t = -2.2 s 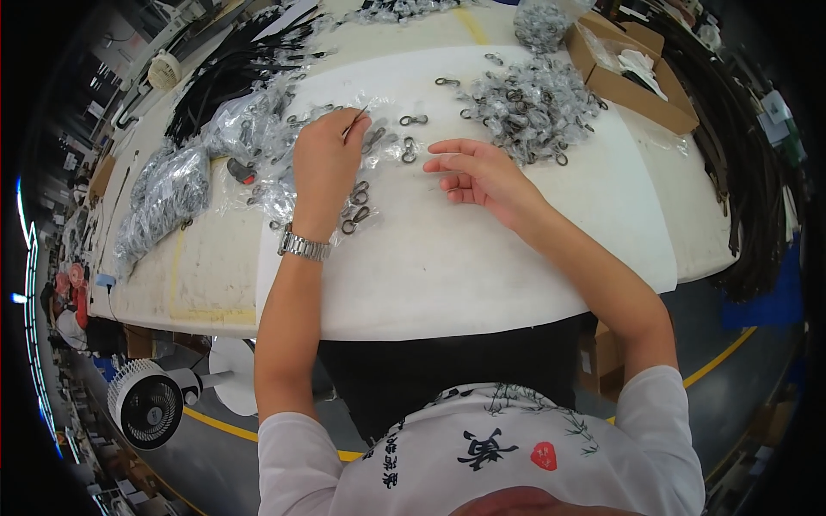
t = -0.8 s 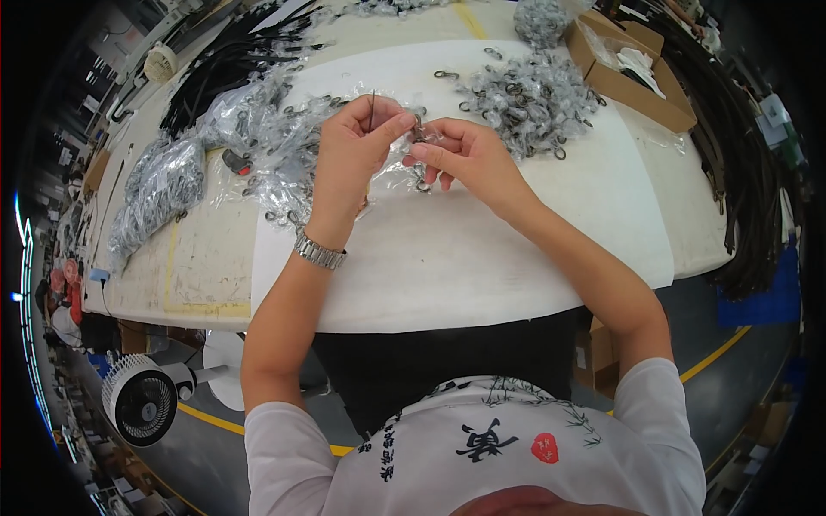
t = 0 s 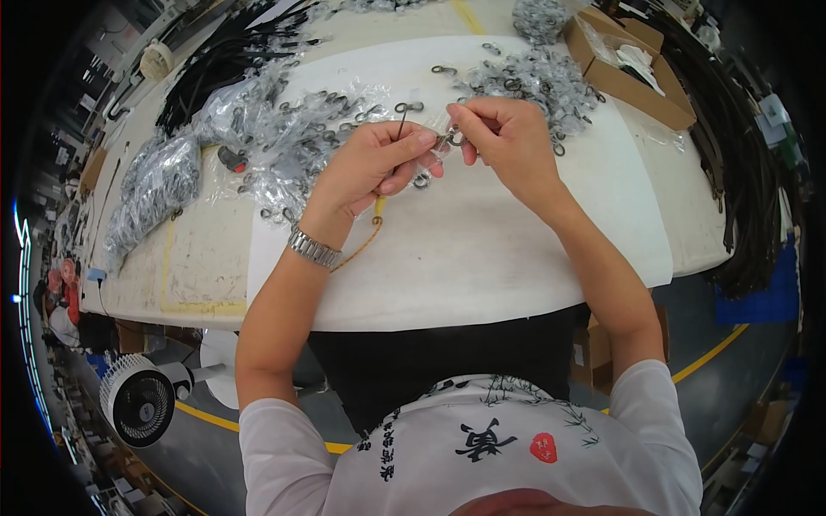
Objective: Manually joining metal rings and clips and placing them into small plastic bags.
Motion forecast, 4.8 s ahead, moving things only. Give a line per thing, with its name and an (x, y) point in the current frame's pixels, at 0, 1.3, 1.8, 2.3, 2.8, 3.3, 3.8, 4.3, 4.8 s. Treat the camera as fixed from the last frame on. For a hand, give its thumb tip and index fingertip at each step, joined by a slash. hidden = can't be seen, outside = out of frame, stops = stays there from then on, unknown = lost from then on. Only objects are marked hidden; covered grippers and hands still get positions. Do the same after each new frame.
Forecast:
yellow-handled awl: (398, 137) (384, 123) (389, 127) (382, 128) (389, 132) (390, 131) (392, 126) (405, 132) (402, 125)
metal swivel clip: (448, 138) (429, 124) (434, 128) (429, 122) (435, 124) (440, 125) (436, 160) (438, 153) (429, 145)
small clear plastic bag: (438, 134) (450, 121) (451, 124) (446, 118) (433, 119) (429, 128) (431, 141) (418, 129) (405, 126)
left hand: (427, 131)/(435, 146) (417, 122)/(426, 117) (419, 125)/(418, 125) (415, 121)/(415, 119) (428, 132)/(426, 141) (429, 125)/(432, 132) (426, 132)/(431, 144) (425, 133)/(427, 130) (402, 131)/(424, 124)
right hand: (454, 110)/(465, 142) (473, 98)/(451, 110) (471, 102)/(451, 116) (464, 109)/(440, 112) (456, 110)/(426, 116) (447, 119)/(414, 130) (441, 143)/(425, 169) (427, 158)/(428, 171) (433, 151)/(430, 172)

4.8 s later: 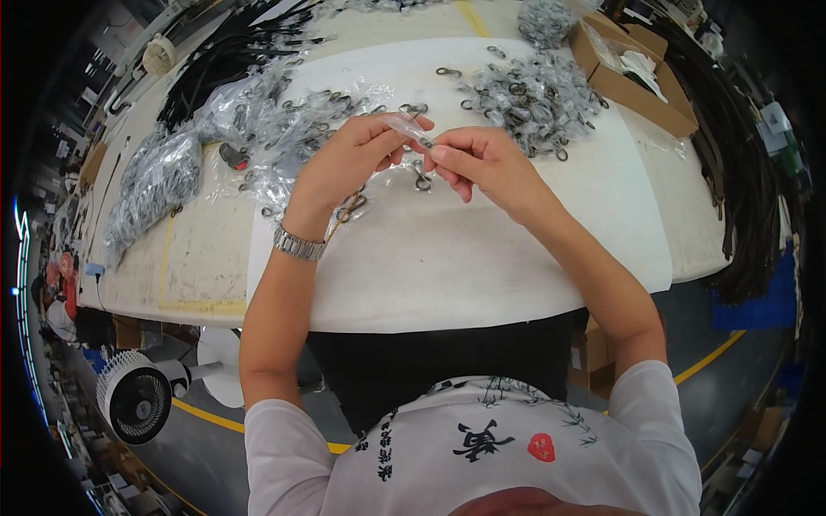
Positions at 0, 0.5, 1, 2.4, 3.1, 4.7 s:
yellow-handled awl: (404, 126) (403, 137) (402, 146) (411, 128) (412, 145) (383, 119)
small clear plastic bag: (407, 128) (436, 129) hidden hidden hidden hidden
metal swivel clip: (422, 178) (422, 178) (422, 178) (436, 148) (432, 130) (417, 122)
small clear plastic bag: (418, 178) (418, 178) (418, 178) (422, 159) (437, 144) (454, 115)
left hand: (404, 132)/(426, 125) (426, 137)/(448, 120) (409, 159)/(408, 146) (435, 132)/(431, 147) (449, 151)/(447, 165) (420, 123)/(434, 126)
right hand: (434, 153)/(431, 174) (444, 141)/(443, 157) (493, 101)/(477, 102) (443, 135)/(441, 153) (455, 119)/(444, 127) (482, 100)/(460, 109)

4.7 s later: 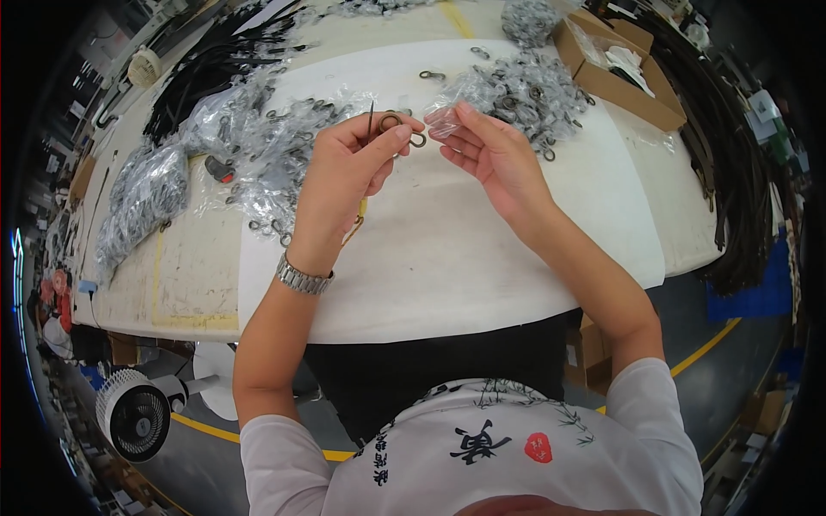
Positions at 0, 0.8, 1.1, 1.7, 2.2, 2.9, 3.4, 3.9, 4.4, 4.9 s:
yellow-handled awl: (369, 126) (390, 145) (397, 147) (375, 130) (343, 115) (409, 158) (412, 154) (417, 125) (398, 153) (415, 150)
metal swivel clip: (404, 130) (426, 136) (422, 133) (420, 162) (412, 151) (422, 153) (423, 152) (452, 130) hidden hidden
small clear plastic bag: (441, 123) (433, 137) (413, 131) (400, 135) (395, 137) (416, 158) (422, 151) (441, 120) hidden hidden
left hand: (407, 129)/(421, 132) (418, 140)/(414, 120) (421, 141)/(416, 118) (408, 135)/(408, 138) (374, 115)/(385, 113) (406, 156)/(436, 147) (402, 158)/(441, 135) (394, 135)/(412, 125) (393, 160)/(387, 145) (395, 156)/(393, 148)
right hand: (469, 103)/(447, 113) (461, 118)/(434, 126) (445, 126)/(421, 135) (422, 148)/(412, 154) (424, 157)/(420, 169) (433, 143)/(431, 161) (435, 153)/(439, 170) (462, 121)/(457, 125) (480, 99)/(441, 105) (461, 115)/(442, 123)

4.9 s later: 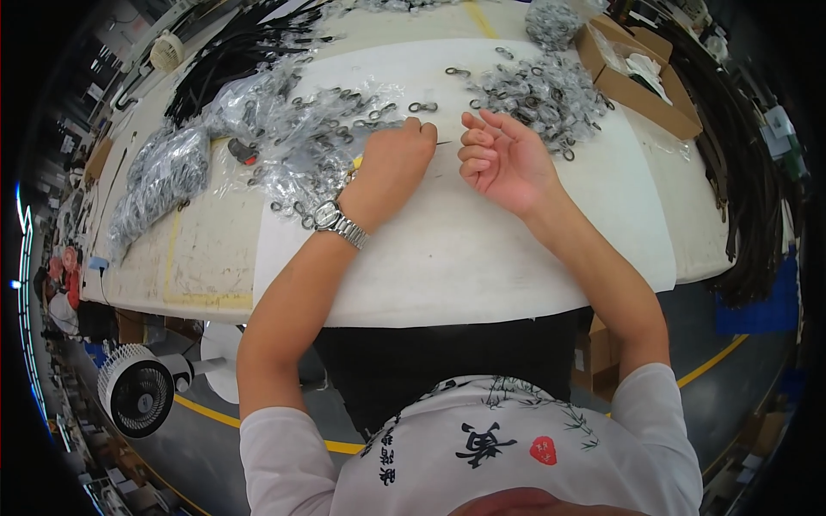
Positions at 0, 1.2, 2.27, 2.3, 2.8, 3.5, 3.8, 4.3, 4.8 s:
yellow-handled awl: (439, 143) (404, 120) (419, 138) (420, 138) (420, 134) (391, 122) stops
small clear plastic bag: hidden (454, 146) (445, 133) (445, 134) (462, 135) (473, 117) stops
left hand: (419, 148)/(418, 140) (436, 119)/(430, 130) (460, 137)/(466, 150) (462, 138)/(467, 152) (460, 139)/(467, 150) (441, 122)/(450, 120) stops
right hand: (487, 110)/(467, 117) (459, 124)/(449, 131) (474, 111)/(454, 118) (473, 113)/(454, 120) (475, 112)/(450, 117) (495, 100)/(470, 106) (490, 106)/(465, 108) stops

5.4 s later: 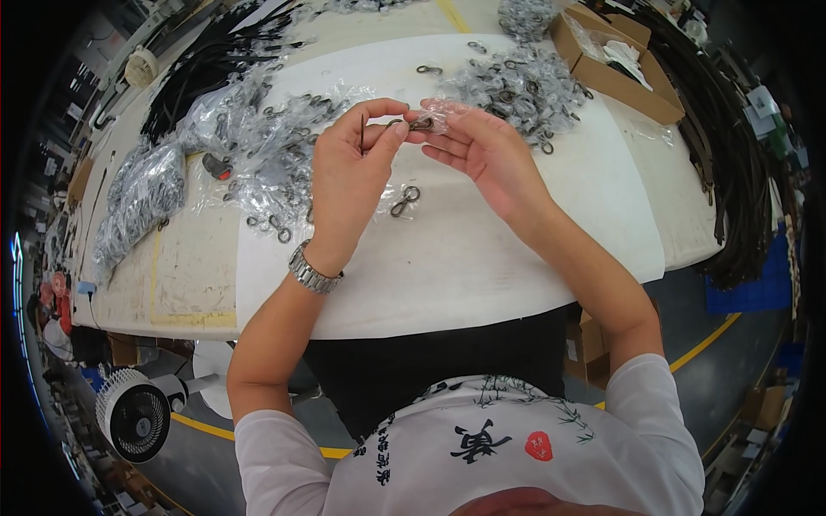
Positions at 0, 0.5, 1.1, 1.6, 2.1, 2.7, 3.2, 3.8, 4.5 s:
yellow-handled awl: (361, 138) (386, 140) (363, 124) (379, 136) (351, 123) (385, 117) (379, 111) (396, 127) (416, 125)
metal swivel clip: (417, 124) (425, 123) (411, 147) (416, 151) (422, 130) (429, 156) (433, 146) (431, 133) (419, 135)
small clear plastic bag: (436, 115) (420, 118) (397, 129) (400, 130) (407, 110) (396, 138) (403, 124) (415, 134) (417, 133)
left hand: (406, 125)/(408, 113) (420, 134)/(417, 108) (403, 121)/(403, 126) (406, 129)/(412, 131) (391, 116)/(399, 113) (414, 137)/(416, 134) (383, 128)/(399, 121) (402, 136)/(431, 115) (402, 137)/(416, 118)
right hand: (458, 110)/(430, 106) (438, 126)/(417, 123) (418, 144)/(403, 147) (421, 158)/(426, 162) (431, 144)/(428, 148) (438, 142)/(418, 162) (432, 131)/(422, 150) (439, 133)/(429, 138) (430, 143)/(416, 148)

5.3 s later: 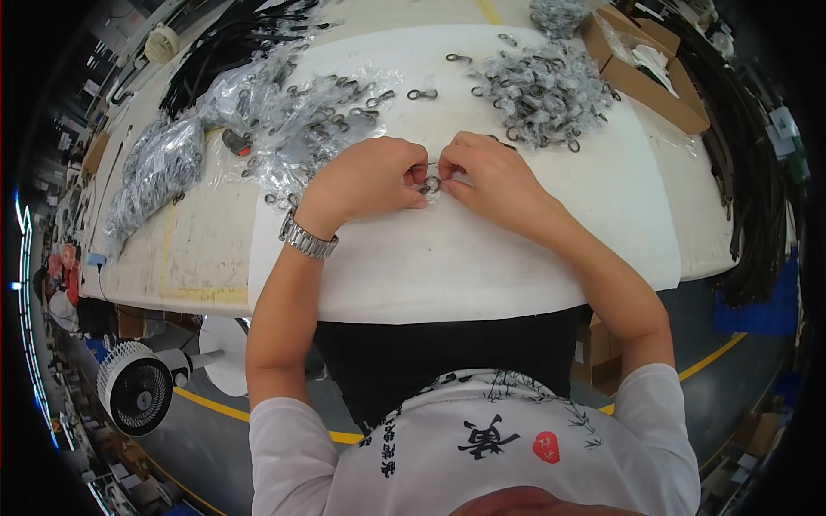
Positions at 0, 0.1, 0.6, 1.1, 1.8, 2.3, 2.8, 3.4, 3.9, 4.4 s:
yellow-handled awl: (423, 164) (427, 164) (426, 135) (388, 105) (395, 113) (414, 130) (421, 129) (418, 125) (388, 104) (392, 114)
metal swivel clip: (429, 186) (431, 186) (444, 157) (444, 126) (448, 122) (449, 128) (457, 118) (452, 126) (426, 100) (447, 111)
small clear plastic bag: (432, 178) (435, 179) (441, 166) (438, 127) (443, 124) (459, 122) (453, 117) (467, 114) (471, 105) (466, 115)
left hand: (421, 194)/(411, 182) (418, 192)/(411, 182) (435, 158)/(437, 142) (433, 117)/(427, 127) (437, 111)/(431, 113) (458, 132)/(462, 140) (461, 137)/(469, 137) (458, 134)/(461, 138) (437, 108)/(437, 106) (436, 108)/(440, 101)
right hand: (453, 185)/(451, 175) (456, 180)/(456, 174) (452, 146)/(449, 153) (464, 121)/(455, 125) (461, 111)/(455, 116) (474, 104)/(466, 104) (483, 95)/(467, 102) (485, 92)/(456, 99) (492, 89)/(468, 98) (485, 99)/(461, 103)

